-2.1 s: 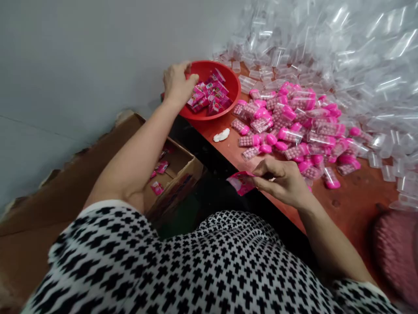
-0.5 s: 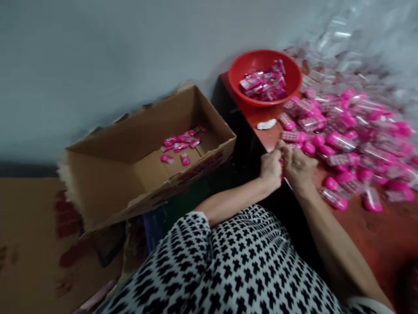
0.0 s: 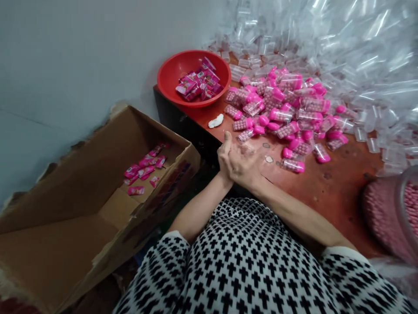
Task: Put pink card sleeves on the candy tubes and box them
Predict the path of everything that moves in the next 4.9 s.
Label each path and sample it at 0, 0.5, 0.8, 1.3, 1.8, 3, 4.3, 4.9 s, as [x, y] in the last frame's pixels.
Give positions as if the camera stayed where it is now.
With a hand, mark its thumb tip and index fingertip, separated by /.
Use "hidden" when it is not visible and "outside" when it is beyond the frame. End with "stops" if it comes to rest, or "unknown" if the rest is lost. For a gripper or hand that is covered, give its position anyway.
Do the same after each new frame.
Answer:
stack of pink sleeves: [240, 160] [245, 163] [245, 161] [253, 137] stops
pink printed sleeve: hidden hidden hidden hidden hidden [253, 132] [258, 155] [256, 154]
pink-capped candy tube: [293, 165] [293, 165] [293, 165] [293, 165] [293, 165] [293, 165] [301, 170] [275, 169]
heap of pink-capped candy tubes: [284, 113] [284, 113] [284, 113] [283, 100] [289, 97] stops
right hand: [228, 150]/[236, 154] [232, 147]/[240, 154] [236, 143]/[243, 147] [248, 119]/[253, 121] [234, 134]/[241, 131] [258, 139]/[261, 140] [303, 174]/[307, 171] [273, 176]/[274, 175]

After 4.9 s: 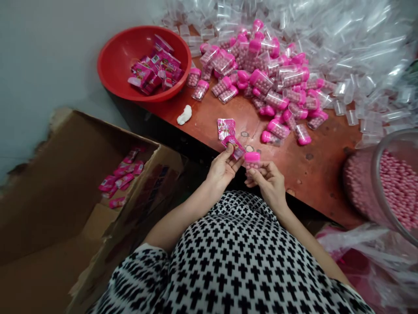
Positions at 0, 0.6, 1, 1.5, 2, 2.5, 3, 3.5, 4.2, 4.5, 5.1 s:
pink printed sleeve: [233, 147] [242, 140] [249, 141] [249, 144] [243, 144] [238, 143] [238, 143] [239, 144] [238, 147] [241, 148] [139, 149]
pink-capped candy tube: [252, 162] [248, 162] [249, 162] [250, 163] [246, 162] [243, 160] [245, 159] [246, 160] [244, 161] [246, 160] [138, 148]
left hand: [233, 144]/[232, 147] [247, 146]/[242, 149] [255, 153]/[250, 158] [257, 155]/[253, 161] [250, 155]/[247, 160] [248, 152]/[244, 155] [248, 153]/[243, 158] [246, 155]/[245, 158] [248, 157]/[245, 163] [246, 157]/[245, 163] [148, 160]/[171, 151]
right hand: [251, 170]/[254, 167] [245, 168]/[249, 167] [248, 167]/[252, 166] [250, 167]/[254, 168] [252, 170]/[256, 166] [248, 170]/[253, 167] [248, 170]/[253, 166] [249, 170]/[254, 166] [247, 171]/[253, 168] [248, 170]/[254, 167] [236, 168]/[242, 162]

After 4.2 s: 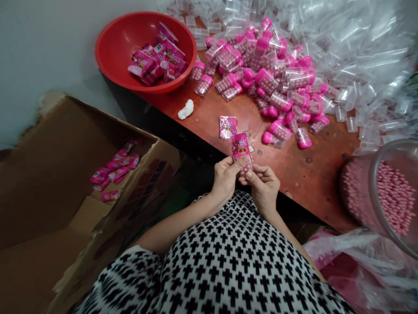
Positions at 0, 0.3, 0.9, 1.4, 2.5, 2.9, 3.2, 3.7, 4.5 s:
pink printed sleeve: [240, 147] [243, 147] [138, 141] hidden hidden hidden hidden hidden hidden
pink-capped candy tube: [244, 161] [247, 160] [136, 140] hidden hidden hidden hidden hidden hidden
pink printed sleeve: hidden hidden hidden [228, 127] [233, 146] [229, 139] [237, 140] [241, 133] [249, 138]
pink-capped candy tube: [281, 130] [281, 130] [281, 130] [281, 130] [280, 129] [260, 150] [250, 154] stops
left hand: [250, 157]/[246, 163] [249, 157]/[247, 163] [147, 154]/[171, 146] [232, 132]/[232, 125] [238, 143]/[233, 149] [229, 134]/[230, 137] [234, 135]/[236, 139] [253, 142]/[245, 145] [261, 148]/[254, 156]
right hand: [248, 171]/[253, 169] [249, 170]/[255, 167] [237, 167]/[243, 162] [246, 163]/[248, 165] [280, 135]/[283, 129] [270, 150]/[262, 148] [255, 158]/[251, 153] [256, 159]/[253, 154] [257, 157]/[256, 156]

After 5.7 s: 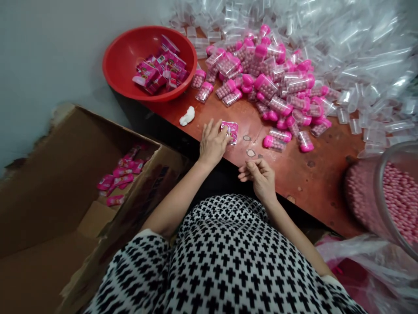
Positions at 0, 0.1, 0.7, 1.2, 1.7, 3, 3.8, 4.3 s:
pink printed sleeve: [229, 133] [228, 132] [241, 150] [238, 155] [233, 147] [240, 140] [248, 142] [243, 147]
pink-capped candy tube: [274, 144] [274, 144] [274, 144] [274, 144] [275, 141] [246, 161] [249, 161] [246, 164]
left hand: [232, 138]/[230, 129] [232, 137]/[234, 131] [238, 149]/[234, 143] [241, 155]/[236, 158] [233, 146]/[231, 149] [246, 145]/[241, 153] [257, 156]/[251, 164] [253, 155]/[246, 164]
right hand: [249, 161]/[248, 166] [250, 160]/[249, 164] [243, 150]/[248, 141] [252, 152]/[254, 145] [278, 146]/[278, 142] [241, 168]/[244, 167] [243, 166]/[247, 168] [238, 170]/[243, 169]

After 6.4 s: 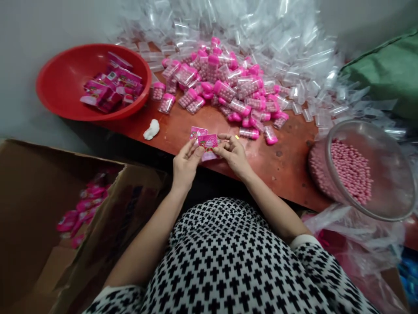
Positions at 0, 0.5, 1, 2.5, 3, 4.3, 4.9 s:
pink printed sleeve: [208, 141] [209, 155] [199, 154] [204, 142] [207, 142] [204, 147] [209, 146]
pink-capped candy tube: [248, 133] [248, 132] [249, 138] [216, 161] [216, 162] stops
left hand: [206, 148]/[204, 142] [212, 154]/[208, 158] [197, 149]/[196, 153] [212, 149]/[213, 156] [216, 149]/[216, 159] [216, 155]/[215, 160] [223, 157]/[220, 163]
right hand: [213, 147]/[219, 138] [235, 141]/[240, 131] [246, 143]/[255, 138] [223, 165]/[217, 165] [223, 164]/[215, 166] [219, 172]/[223, 167] [221, 169]/[223, 170]

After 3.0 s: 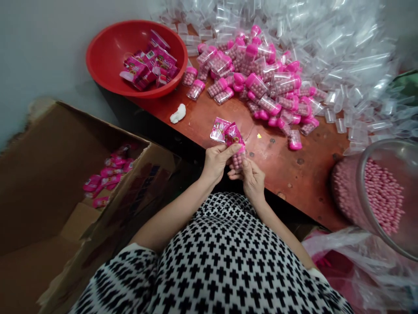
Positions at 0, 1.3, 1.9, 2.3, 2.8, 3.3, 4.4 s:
pink printed sleeve: [233, 135] [230, 140] [234, 140] [228, 142] [236, 144] [236, 144] [231, 141]
left hand: [241, 144]/[237, 154] [241, 150]/[236, 155] [247, 153]/[241, 159] [242, 150]/[239, 155] [244, 157]/[242, 163] [240, 152]/[240, 160] [236, 147]/[236, 155]
right hand: [244, 161]/[235, 161] [239, 168]/[243, 164] [241, 165]/[242, 166] [235, 168]/[239, 167] [240, 165]/[242, 164] [240, 162]/[242, 161] [239, 167]/[242, 164]

